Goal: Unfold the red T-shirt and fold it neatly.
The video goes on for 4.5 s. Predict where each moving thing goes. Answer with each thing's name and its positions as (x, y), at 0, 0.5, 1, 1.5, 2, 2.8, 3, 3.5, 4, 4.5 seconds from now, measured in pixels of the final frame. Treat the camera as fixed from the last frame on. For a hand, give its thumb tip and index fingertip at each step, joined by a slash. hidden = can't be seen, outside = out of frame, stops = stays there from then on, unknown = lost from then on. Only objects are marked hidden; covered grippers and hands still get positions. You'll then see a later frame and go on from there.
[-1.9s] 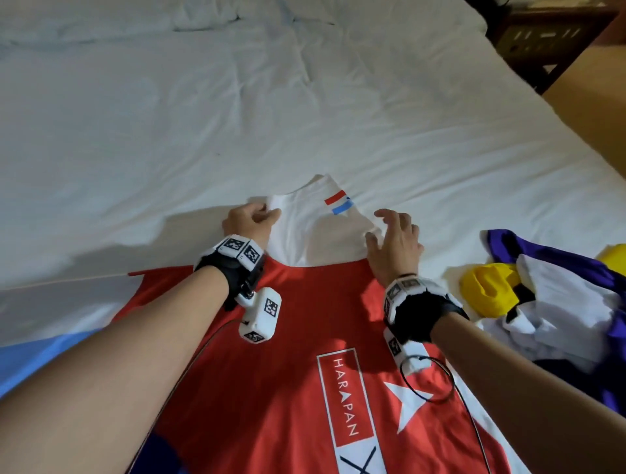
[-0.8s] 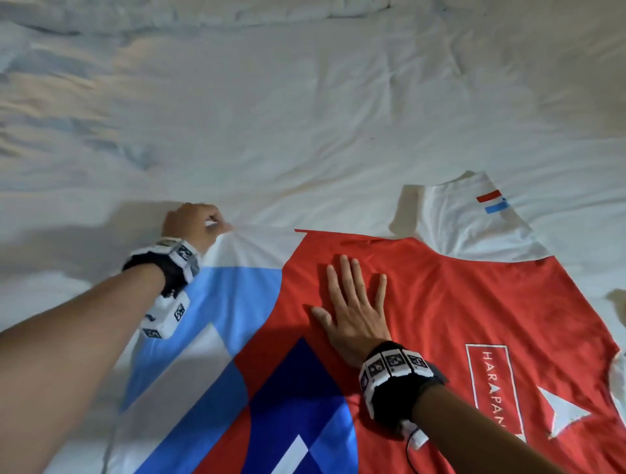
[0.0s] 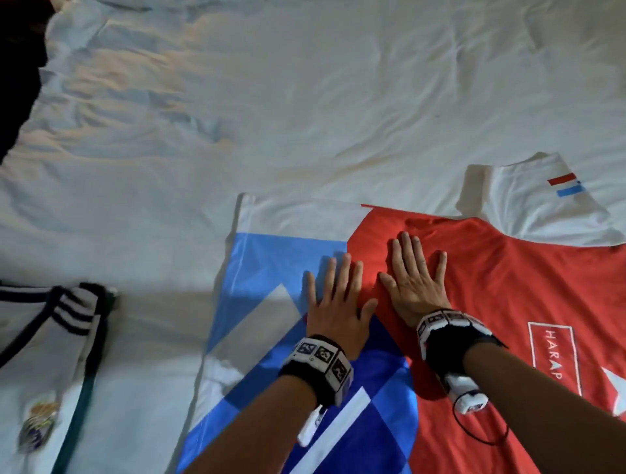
red, blue and white T-shirt: (430, 381) (430, 381) (430, 381) (430, 381) (430, 381) (430, 381) (436, 392) (440, 365) (406, 335) (416, 337)
left hand: (372, 300)/(356, 266) (365, 368)/(349, 325) (263, 460)/(252, 409) outside/(262, 462) outside outside outside outside (456, 438)/(438, 421) outside/(366, 427)
right hand: (384, 274)/(394, 240) (380, 377)/(394, 335) outside/(284, 439) outside outside outside outside outside outside outside

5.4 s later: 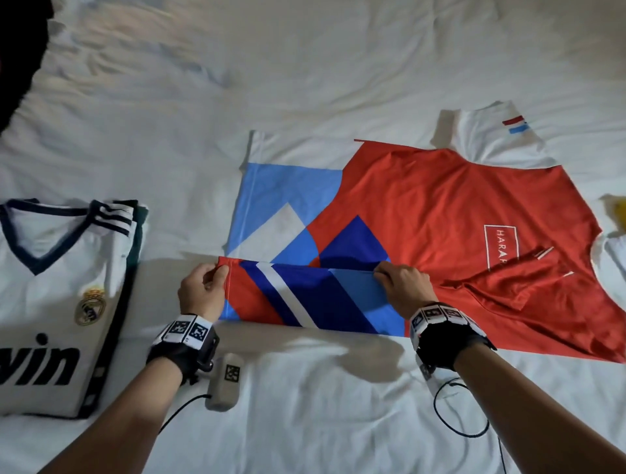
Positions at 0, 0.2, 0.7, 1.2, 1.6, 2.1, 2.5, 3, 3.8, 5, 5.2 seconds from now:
red, blue and white T-shirt: (411, 244) (413, 246) (407, 246) (394, 247) (394, 249) (396, 244) (413, 246) (423, 245) (414, 240) (409, 243) (404, 235)
left hand: (224, 268)/(221, 271) (226, 261)/(225, 266) (231, 269)/(217, 282) (219, 287)/(205, 296) (447, 295)/(435, 283) (455, 281)/(444, 276) (500, 291)/(491, 260) (502, 242)/(478, 254) (479, 227)/(460, 224) (485, 317)/(487, 301) (470, 273)/(460, 267)
right hand: (376, 272)/(375, 273) (377, 268)/(377, 271) (349, 326)/(323, 291) (349, 347)/(316, 297) (530, 316)/(536, 273) (543, 256)/(545, 237) (570, 328)/(583, 333) (601, 314)/(591, 335) (585, 282)/(590, 278) (517, 306)/(505, 288) (516, 278)/(508, 263)

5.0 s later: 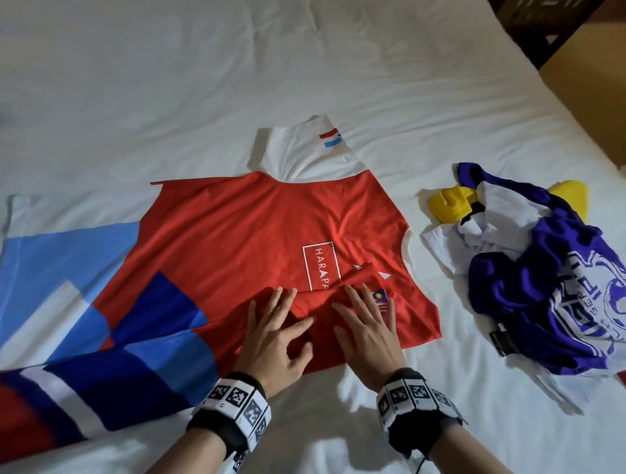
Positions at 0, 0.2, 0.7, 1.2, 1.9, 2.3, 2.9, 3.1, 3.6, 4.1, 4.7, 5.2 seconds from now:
red, blue and white T-shirt: (220, 283) (209, 278) (230, 268) (235, 265) (240, 297) (230, 299) (222, 285) (214, 291) (220, 301) (231, 301) (198, 312) (200, 314)
left hand: (309, 348)/(316, 326) (280, 306)/(284, 296) (221, 183)/(226, 172) (219, 183)/(218, 181) (240, 263)/(244, 261) (326, 338)/(323, 305) (291, 224)/(289, 243) (293, 248)/(286, 244) (208, 245)/(213, 234) (13, 251)/(22, 235) outside (53, 354)/(48, 312)
right hand: (340, 327)/(334, 307) (330, 299)/(328, 282) (291, 152)/(279, 137) (318, 134)/(313, 135) (356, 283)/(353, 286) (359, 347)/(356, 319) (358, 216)/(365, 236) (362, 242)/(362, 237) (274, 261)/(271, 246) (162, 274)/(154, 259) (162, 294)/(154, 289) (209, 308)/(197, 272)

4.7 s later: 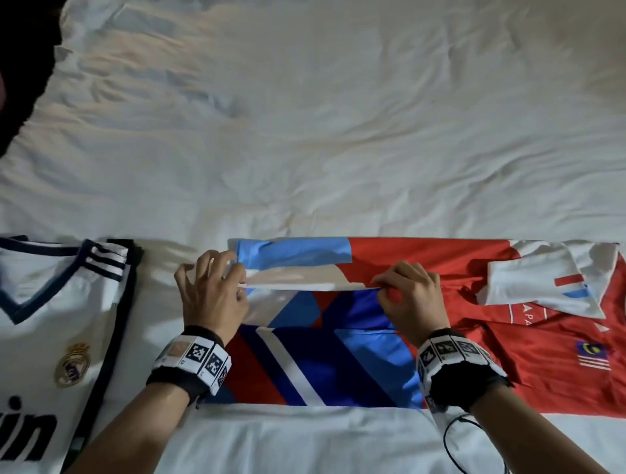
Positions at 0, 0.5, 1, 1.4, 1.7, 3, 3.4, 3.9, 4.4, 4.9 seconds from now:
red, blue and white T-shirt: (416, 318) (411, 319) (408, 319) (398, 316) (411, 315) (417, 320) (433, 322) (487, 332) (525, 339) (528, 336)
left hand: (228, 299)/(237, 285) (277, 320)/(277, 282) (356, 307)/(371, 279) (437, 319)/(452, 283) (449, 308)/(453, 280) (259, 256)/(258, 240) (308, 239)/(315, 247) (400, 243)/(384, 240) (597, 258)/(588, 257) (606, 257)/(607, 259)
right hand: (385, 292)/(371, 285) (414, 315)/(407, 277) (491, 309)/(472, 282) (548, 330)/(536, 301) (567, 318)/(554, 312) (256, 434)/(250, 392) (312, 363)/(315, 363) (431, 364)/(412, 354) (624, 374)/outside outside

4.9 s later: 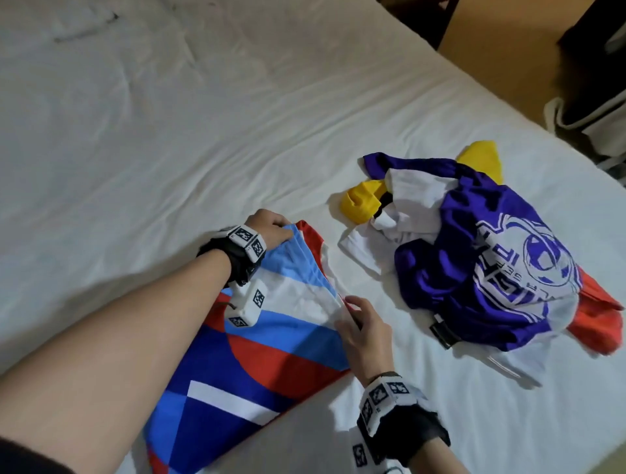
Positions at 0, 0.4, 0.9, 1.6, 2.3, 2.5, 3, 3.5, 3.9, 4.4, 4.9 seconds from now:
red, blue and white T-shirt: (259, 342) (253, 344) (252, 336) (203, 424) (195, 430) (195, 430) (209, 414) outside (100, 353) (134, 373) (134, 373)
left hand: (291, 234)/(293, 234) (280, 239)/(273, 226) (170, 299)/(168, 298) outside (145, 396)/(128, 356) (167, 370)/(162, 332) (124, 339)/(110, 353) outside outside outside (56, 354)/(14, 341)
right hand: (344, 322)/(341, 299) (344, 340)/(381, 315) (218, 412)/(222, 429) outside/(300, 471) (224, 379)/(247, 331) (214, 360)/(232, 315) (252, 298)/(266, 304) (64, 139)/(2, 117) (203, 392)/(185, 388) (193, 431)/(183, 429) (166, 311)/(185, 273)

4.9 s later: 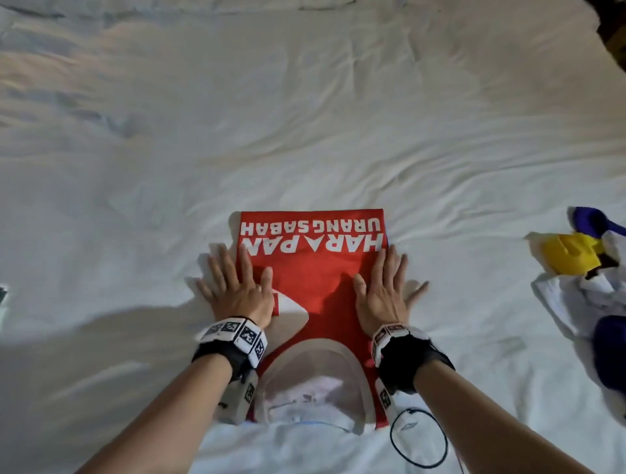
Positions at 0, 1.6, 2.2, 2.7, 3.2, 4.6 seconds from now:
red, blue and white T-shirt: (313, 313) (321, 340) (387, 362) (437, 341) (430, 338) (359, 424)
left hand: (266, 269)/(240, 244) (375, 328)/(397, 312) (430, 293)/(431, 285) (394, 266)/(382, 263) (354, 270)/(346, 274) (295, 406)/(276, 353)
right hand: (357, 274)/(381, 248) (346, 432)/(352, 416) (447, 408)/(460, 419) (580, 378)/(568, 407) (370, 405)/(374, 406) (420, 427)/(449, 371)

